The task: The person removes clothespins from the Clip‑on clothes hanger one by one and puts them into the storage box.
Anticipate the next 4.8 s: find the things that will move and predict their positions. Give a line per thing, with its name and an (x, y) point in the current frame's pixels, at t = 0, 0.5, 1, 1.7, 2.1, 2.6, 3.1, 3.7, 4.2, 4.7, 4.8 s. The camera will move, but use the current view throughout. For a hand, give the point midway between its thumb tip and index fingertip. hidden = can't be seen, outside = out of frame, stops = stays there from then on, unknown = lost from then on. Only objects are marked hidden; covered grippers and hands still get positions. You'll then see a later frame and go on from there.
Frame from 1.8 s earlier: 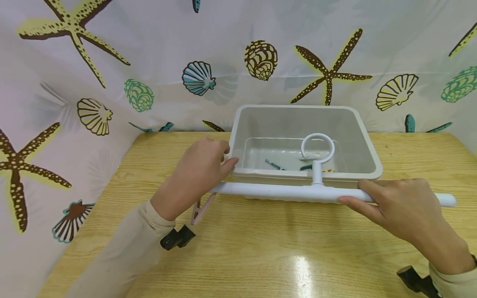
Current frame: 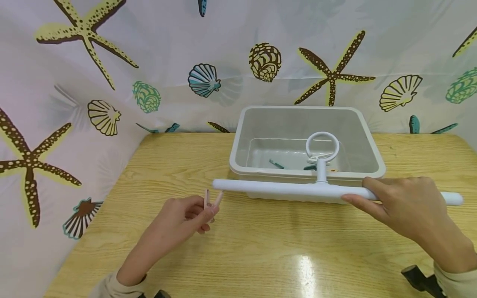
pink clothespin with hook: (211, 207) (203, 200) (204, 201) (201, 202) (204, 200) (202, 205) (203, 209) (207, 212) (213, 212) (216, 197) (217, 194)
left hand: (207, 205) (200, 193) (201, 200) (200, 195) (199, 196) (200, 200) (200, 204) (202, 208) (205, 210) (209, 197) (209, 194)

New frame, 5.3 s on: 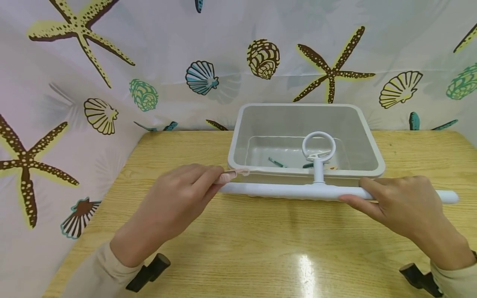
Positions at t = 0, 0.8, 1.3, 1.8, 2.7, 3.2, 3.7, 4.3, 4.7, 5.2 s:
white plastic clothes hanger: (319, 190) (319, 191) (318, 191) (317, 191) (321, 180) (322, 181) (323, 182) stops
pink clothespin with hook: (227, 176) (247, 160) (250, 151) (264, 145) (276, 139) (279, 135) (283, 127) (280, 125) (279, 125) (259, 160)
left hand: (215, 177) (233, 161) (235, 155) (245, 150) (257, 144) (259, 141) (262, 134) (261, 131) (259, 131) (249, 155)
right hand: (339, 196) (339, 197) (338, 197) (337, 198) (335, 184) (340, 175) (342, 177) (344, 177) (346, 178) (342, 181)

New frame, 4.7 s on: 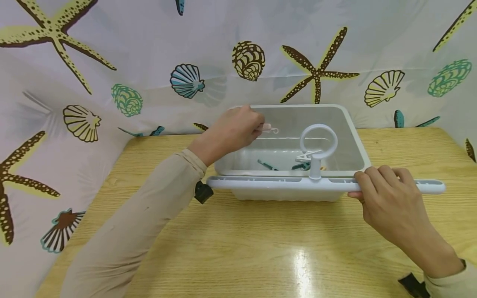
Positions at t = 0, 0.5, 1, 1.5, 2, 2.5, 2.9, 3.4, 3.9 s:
white plastic clothes hanger: (315, 183) (312, 185) (306, 196) (295, 215) (292, 239) (289, 244) (289, 246) (287, 248) hidden
pink clothespin with hook: (265, 127) (245, 164) stops
left hand: (246, 134) (235, 159) (228, 197) (218, 210) (218, 234) (220, 238) (221, 242) (222, 242) unknown
right hand: (332, 179) (329, 182) (324, 191) (314, 210) (309, 232) (304, 241) stops

